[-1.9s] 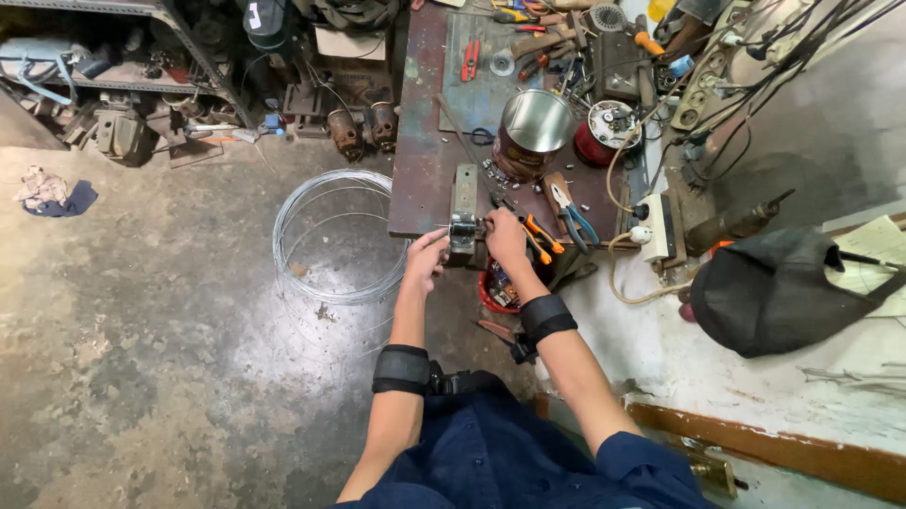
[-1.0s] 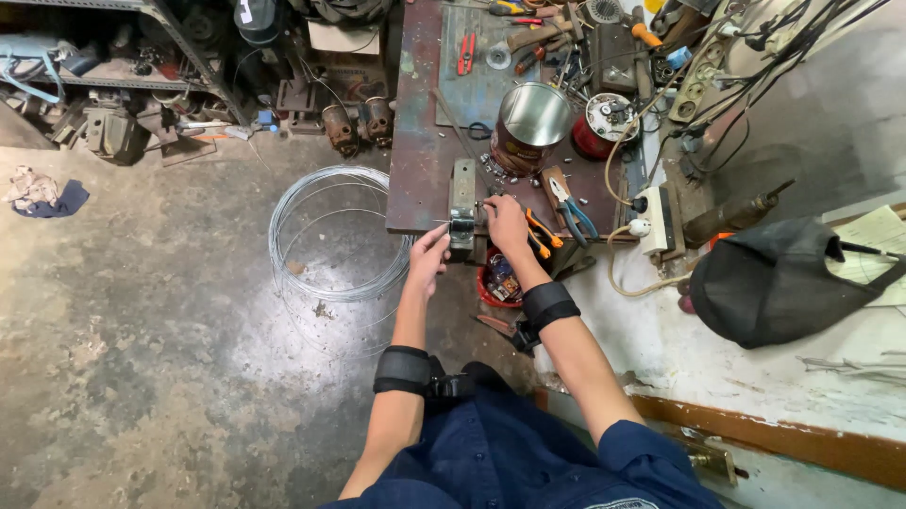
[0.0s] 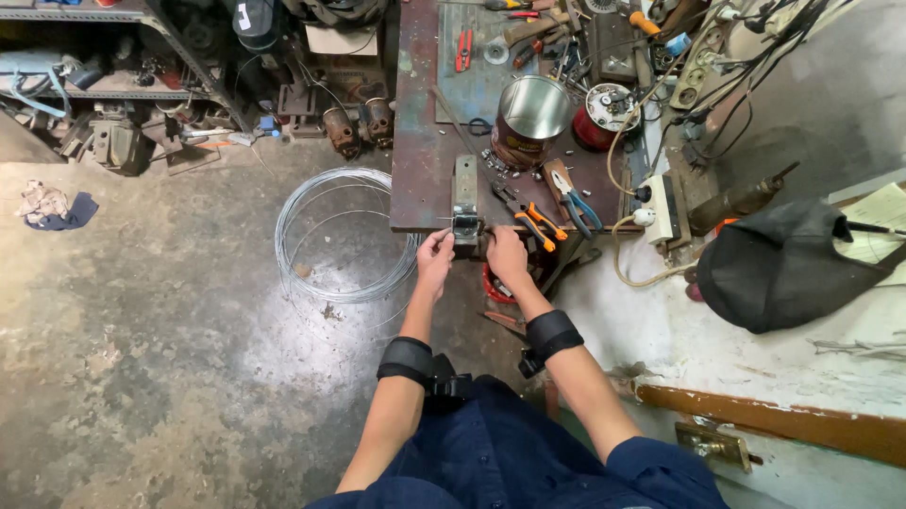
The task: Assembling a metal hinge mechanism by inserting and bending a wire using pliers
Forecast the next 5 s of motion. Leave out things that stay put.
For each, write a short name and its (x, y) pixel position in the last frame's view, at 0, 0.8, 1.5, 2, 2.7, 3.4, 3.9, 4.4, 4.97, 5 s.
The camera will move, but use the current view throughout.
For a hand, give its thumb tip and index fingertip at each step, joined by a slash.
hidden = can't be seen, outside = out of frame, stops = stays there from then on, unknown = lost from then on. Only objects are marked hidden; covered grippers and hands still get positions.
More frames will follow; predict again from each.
metal winding rod with crank handle: (484, 229) (486, 245) (489, 211) (486, 214) (485, 227) (484, 246) (490, 254) (491, 218) (485, 241) (486, 246)
right hand: (492, 235)/(492, 228) (495, 256)/(495, 251) (501, 189)/(500, 189) (491, 195)/(492, 198) (489, 217)/(487, 220) (490, 251)/(493, 255) (497, 269)/(495, 270) (501, 194)/(500, 198) (491, 247)/(495, 250) (491, 253)/(495, 256)

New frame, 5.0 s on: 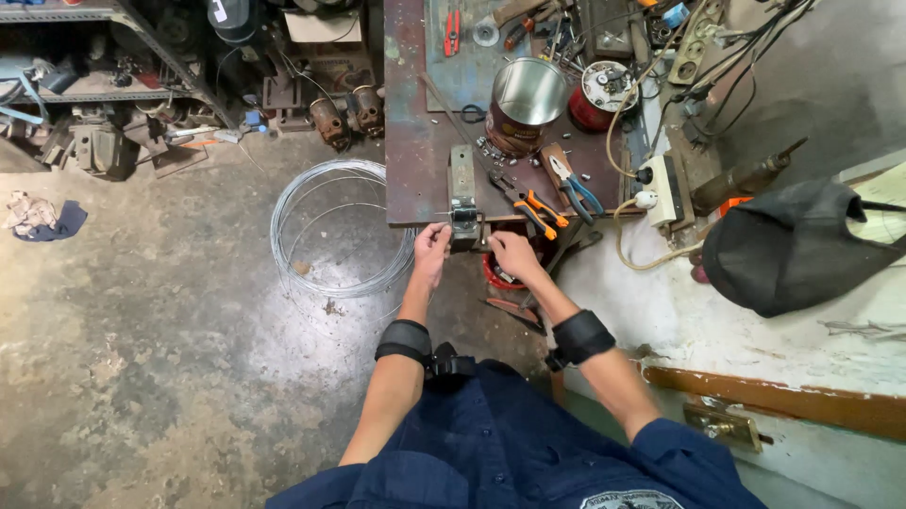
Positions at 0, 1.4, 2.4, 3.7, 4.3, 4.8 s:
metal winding rod with crank handle: (483, 230) (484, 198) (484, 194) (484, 236) (479, 219) (485, 212)
right hand: (487, 237)/(492, 240) (498, 173)/(496, 171) (496, 168)/(492, 164) (495, 253)/(493, 245) (489, 219)/(490, 219) (498, 205)/(495, 197)

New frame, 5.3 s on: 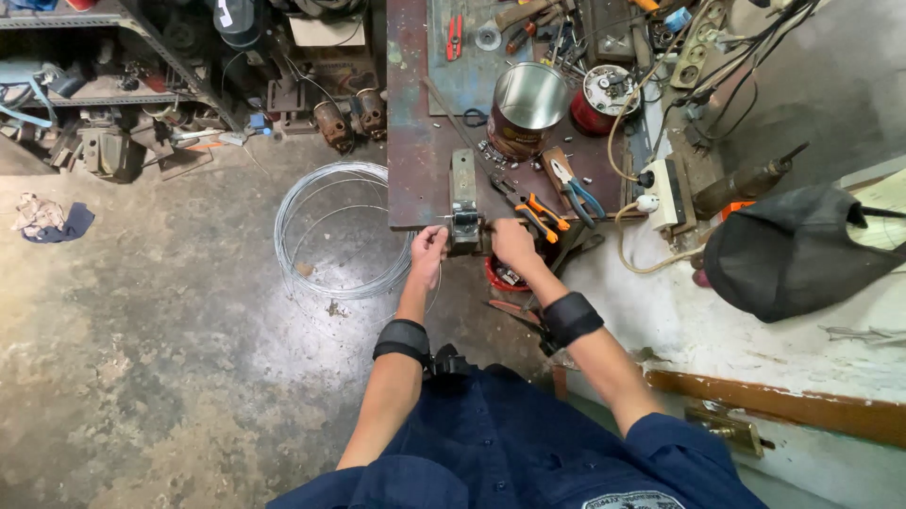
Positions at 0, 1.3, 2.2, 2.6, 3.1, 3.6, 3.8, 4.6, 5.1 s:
metal winding rod with crank handle: (484, 226) (487, 235) (485, 245) (482, 241) (480, 239) (486, 220) (486, 208) (482, 232) (482, 243)
right hand: (496, 235)/(489, 224) (504, 245)/(499, 238) (498, 262)/(495, 258) (490, 258)/(489, 252) (489, 255)/(488, 250) (497, 217)/(497, 213) (496, 188)/(495, 184) (489, 235)/(486, 230) (492, 256)/(493, 258)

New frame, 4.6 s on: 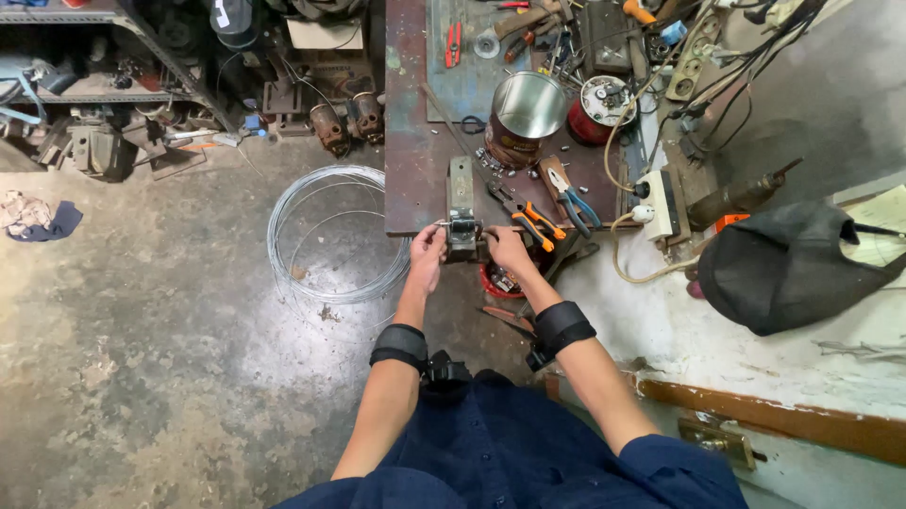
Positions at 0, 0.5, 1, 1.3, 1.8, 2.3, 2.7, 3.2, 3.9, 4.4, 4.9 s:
metal winding rod with crank handle: (480, 232) (481, 243) (488, 228) (485, 207) (482, 229) (488, 231) (484, 205) (484, 229) (485, 205) (480, 240) (486, 202)
right hand: (487, 235)/(484, 230) (491, 256)/(491, 258) (499, 226)/(499, 225) (493, 183)/(493, 184) (485, 229)/(487, 230) (500, 235)/(502, 240) (491, 173)/(494, 186) (487, 227)/(490, 232) (495, 174)/(494, 175) (488, 251)/(490, 251) (500, 182)/(498, 179)

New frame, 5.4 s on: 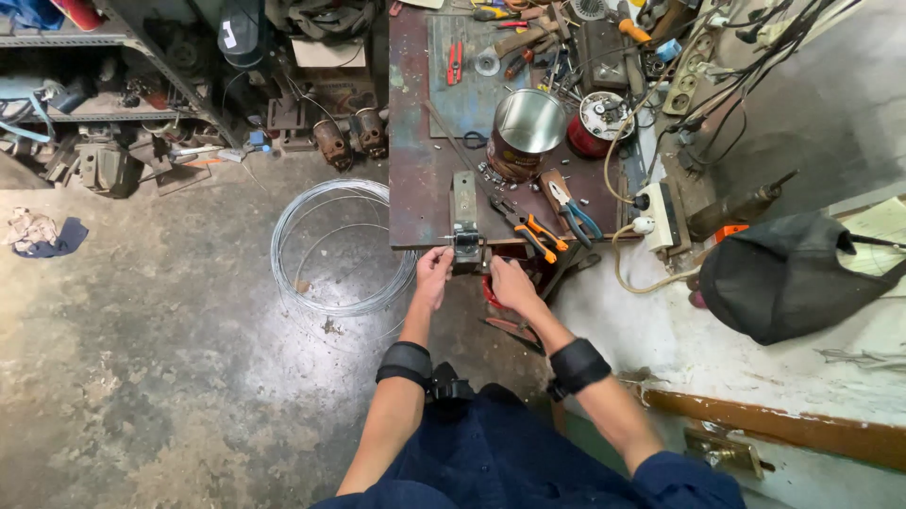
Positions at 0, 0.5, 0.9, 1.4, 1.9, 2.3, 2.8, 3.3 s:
metal winding rod with crank handle: (484, 252) (487, 224) (483, 241) (484, 249) (479, 230) (484, 257) (480, 229) (487, 258)
right hand: (493, 265)/(493, 264) (497, 205)/(497, 203) (486, 244)/(491, 243) (497, 252)/(495, 251) (487, 230)/(485, 225) (492, 269)/(495, 271) (483, 212)/(484, 210) (497, 274)/(496, 269)

